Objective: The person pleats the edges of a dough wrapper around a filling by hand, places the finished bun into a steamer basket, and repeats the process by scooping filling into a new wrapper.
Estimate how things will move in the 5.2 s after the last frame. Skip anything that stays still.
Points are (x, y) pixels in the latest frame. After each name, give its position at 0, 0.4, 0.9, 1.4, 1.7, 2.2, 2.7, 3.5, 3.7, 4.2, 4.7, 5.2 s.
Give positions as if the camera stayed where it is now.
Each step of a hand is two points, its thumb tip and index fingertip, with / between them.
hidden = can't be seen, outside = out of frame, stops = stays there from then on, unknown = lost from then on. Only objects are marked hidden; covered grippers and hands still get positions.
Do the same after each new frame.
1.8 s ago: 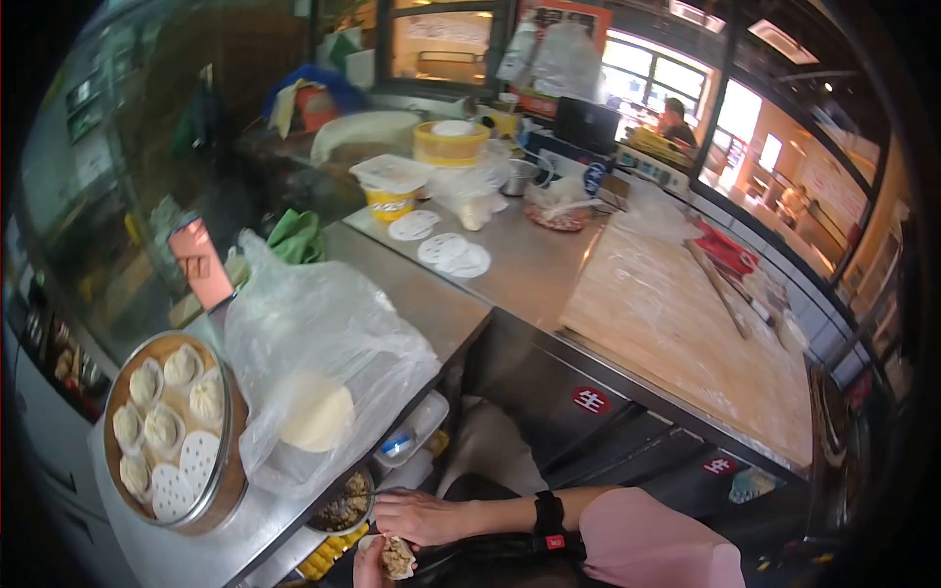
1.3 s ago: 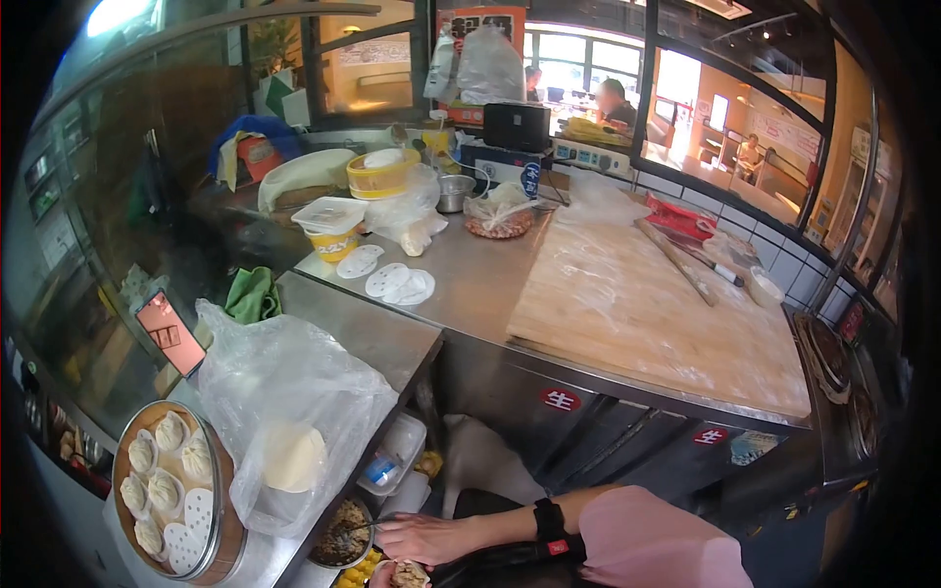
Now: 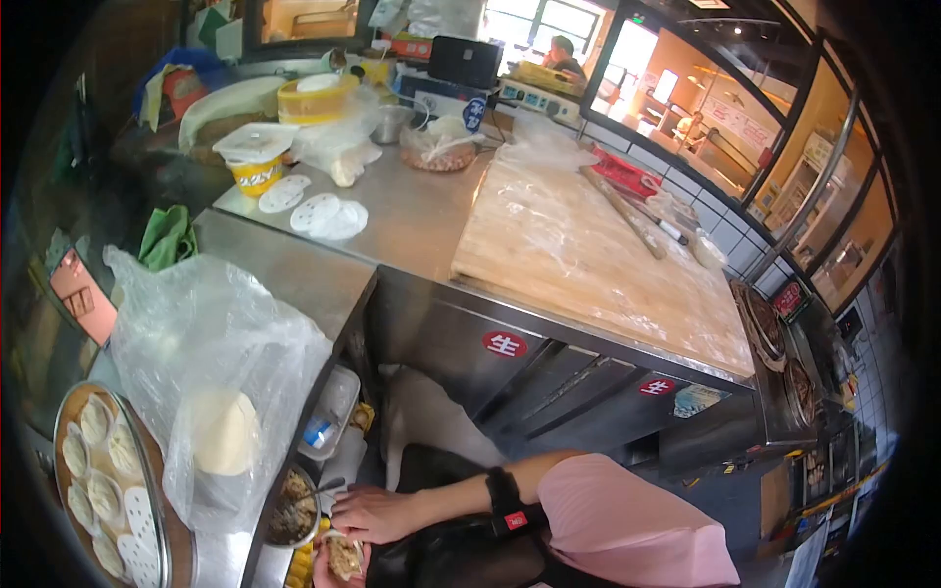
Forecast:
left hand: (325, 543)/(328, 531) (330, 547)/(327, 532) (336, 550)/(330, 540) (336, 551)/(332, 537) (329, 550)/(321, 537) (334, 550)/(334, 538) (348, 551)/(348, 536) (324, 553)/(322, 532) (328, 549)/(327, 531) (330, 543)/(325, 531) (343, 549)/(342, 536) (342, 550)/(345, 536)
right hand: (348, 535)/(350, 527) (350, 542)/(350, 539) (348, 546)/(336, 540) (350, 545)/(343, 541) (346, 550)/(340, 547) (352, 549)/(343, 548) (346, 546)/(337, 541) (345, 542)/(342, 537) (344, 542)/(341, 537) (343, 540)/(339, 535) (359, 548)/(349, 545) (353, 551)/(339, 550)

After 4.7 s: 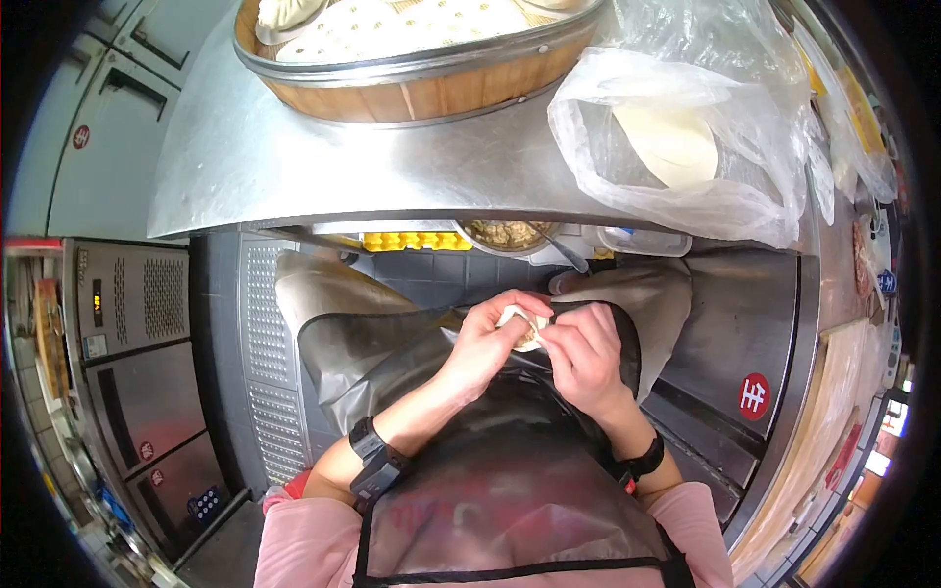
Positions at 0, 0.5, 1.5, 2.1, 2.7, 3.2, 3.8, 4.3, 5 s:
left hand: (529, 320)/(547, 313) (532, 323)/(553, 320) (541, 311)/(556, 293) (535, 305)/(555, 295) (536, 318)/(551, 307) (539, 315)/(557, 294) (541, 330)/(560, 310) (539, 332)/(561, 311) (511, 283)/(543, 297)
right hand: (545, 342)/(551, 333) (546, 341)/(548, 327) (555, 325)/(566, 316) (556, 329)/(565, 327) (548, 336)/(553, 328) (557, 326)/(569, 326) (557, 338)/(564, 330) (551, 340)/(554, 331) (543, 324)/(550, 323)

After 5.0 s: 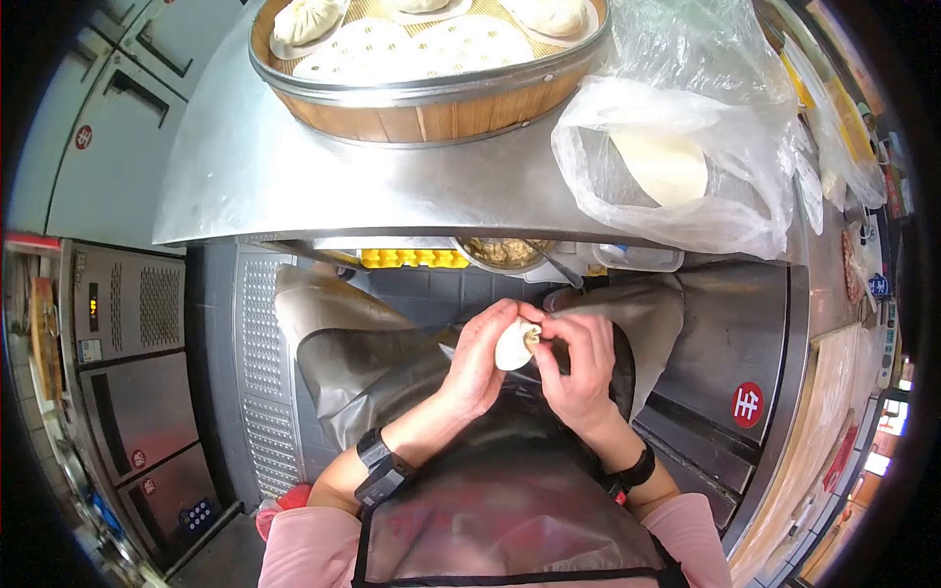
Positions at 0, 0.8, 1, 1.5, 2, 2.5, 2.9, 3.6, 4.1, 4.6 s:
pleated filled bun: (516, 343) (516, 360) (513, 369) (511, 354) (508, 368) (505, 372) (515, 338) (534, 353) (595, 256) (322, 8)
left hand: (510, 303)/(540, 316) (527, 324)/(546, 334) (527, 328)/(547, 339) (481, 298)/(533, 320) (504, 302)/(538, 347) (504, 303)/(542, 349) (465, 288)/(525, 342) (433, 292)/(470, 301) (433, 287)/(468, 297) (398, 273)/(430, 281)
right hand: (540, 342)/(547, 340) (543, 369)/(538, 357) (539, 383)/(533, 372) (523, 368)/(532, 360) (531, 381)/(524, 372) (528, 390)/(518, 372) (559, 305)/(518, 300) (562, 310)/(531, 325) (659, 174)/(586, 232) (291, 2)/(302, 17)

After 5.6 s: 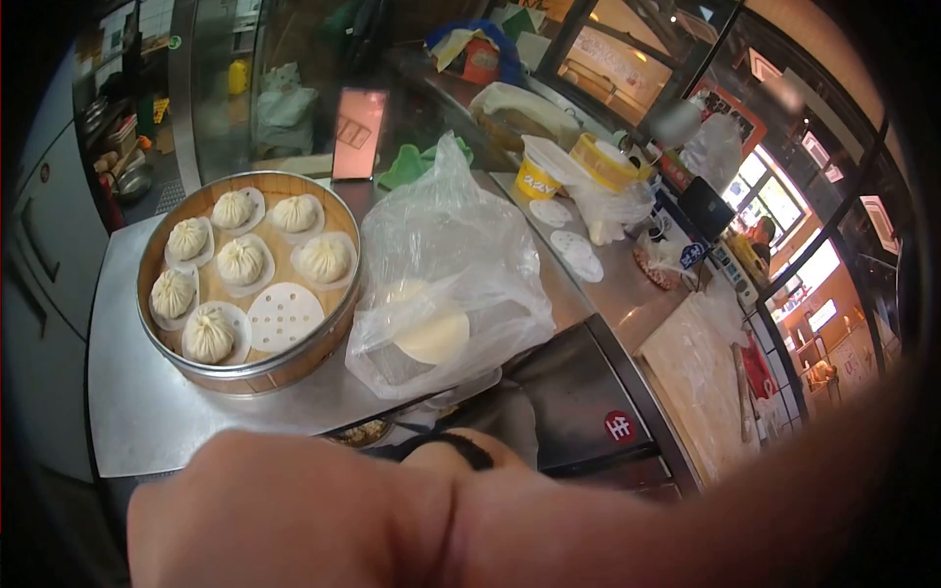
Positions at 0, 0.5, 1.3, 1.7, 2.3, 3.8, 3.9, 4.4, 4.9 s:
round dough wrapper: (423, 320) (423, 320) (423, 331) (423, 333) (426, 305) (425, 474) (426, 469) (382, 479) (335, 495)
left hand: (289, 532)/outside (328, 477)/(341, 474) (418, 431)/(428, 427) (451, 414)/(452, 387) (456, 392)/(443, 354) (418, 499)/(423, 487) (405, 492)/(413, 482) (343, 472)/(365, 446) (307, 489)/(319, 464)
right hand: (675, 427)/outside (527, 381)/(472, 440) (439, 353)/(444, 342) (440, 344)/(445, 338) (433, 286)/(434, 289) (439, 457)/(414, 459) (435, 452)/(414, 452) (343, 488)/(324, 459) (399, 433)/(385, 417)

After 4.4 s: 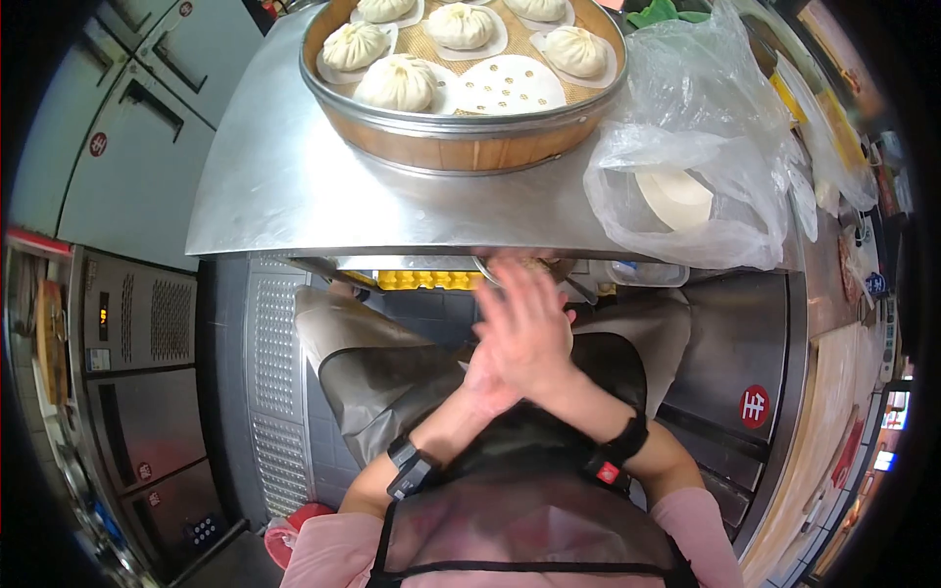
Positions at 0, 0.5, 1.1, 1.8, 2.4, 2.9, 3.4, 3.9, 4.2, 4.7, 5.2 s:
round dough wrapper: (532, 335) (463, 332) (483, 300) (476, 300) (494, 271) (497, 273) (496, 274) (490, 274) (490, 275) (498, 276) (488, 277)
metal spoon: hidden (564, 275) (561, 264) (530, 274) (544, 274) (523, 277) (529, 279) (521, 283) (519, 284) stops
left hand: (494, 309)/(533, 289) (438, 315)/(465, 292) (459, 281)/(487, 270) (452, 281)/(480, 271) (463, 232)/(493, 220) (467, 240)/(493, 227) (469, 242)/(490, 233) (461, 240)/(488, 230) (461, 245)/(487, 232) (467, 251)/(489, 236) (460, 255)/(480, 240)
right hand: (489, 329)/(486, 286) (564, 291)/(559, 268) (570, 271)/(563, 264) (543, 281)/(530, 278) (557, 298)/(548, 277) (554, 312)/(541, 289) (556, 316)/(546, 294) (557, 320)/(546, 300) (552, 323)/(540, 301) stops

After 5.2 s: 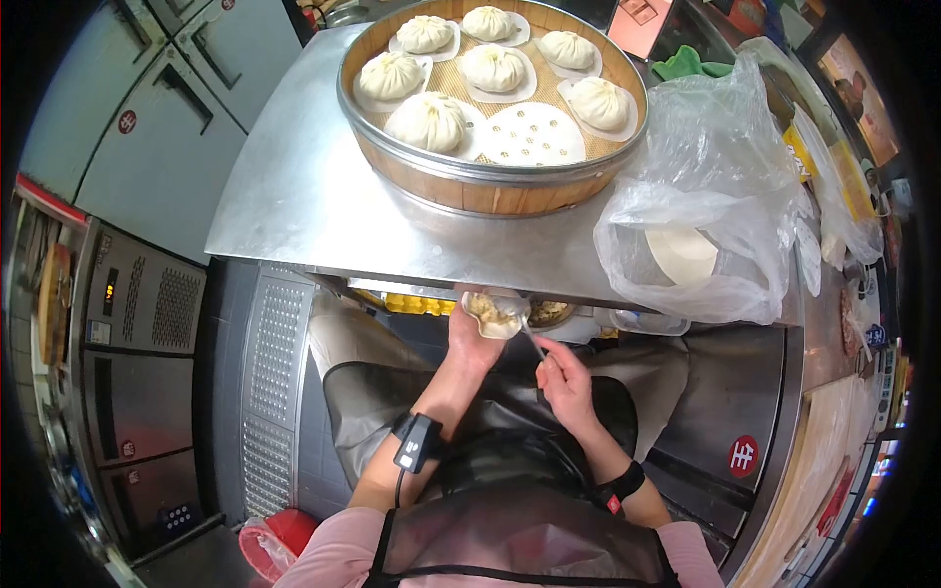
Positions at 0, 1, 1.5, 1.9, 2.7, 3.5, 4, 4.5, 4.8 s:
round dough wrapper: (494, 312) (475, 327) (473, 319) (474, 316) (483, 315) (495, 315) (495, 317) (496, 320) (496, 326)
metal spoon: (526, 328) (533, 323) (546, 318) (560, 322) (563, 329) (536, 328) (520, 327) (519, 331) (523, 341)
left hand: (469, 287)/(490, 275) (454, 307)/(478, 299) (451, 299)/(476, 288) (447, 296)/(472, 282) (454, 295)/(479, 283) (469, 290)/(494, 278) (472, 289)/(499, 281) (472, 294)/(499, 285) (470, 302)/(496, 288)
right hand: (547, 360)/(537, 338) (550, 334)/(538, 327) (560, 332)/(551, 323) (570, 337)/(561, 325) (577, 343)/(567, 332) (556, 357)/(552, 338) (555, 367)/(546, 346) (548, 376)/(541, 355) (547, 382)/(541, 359)

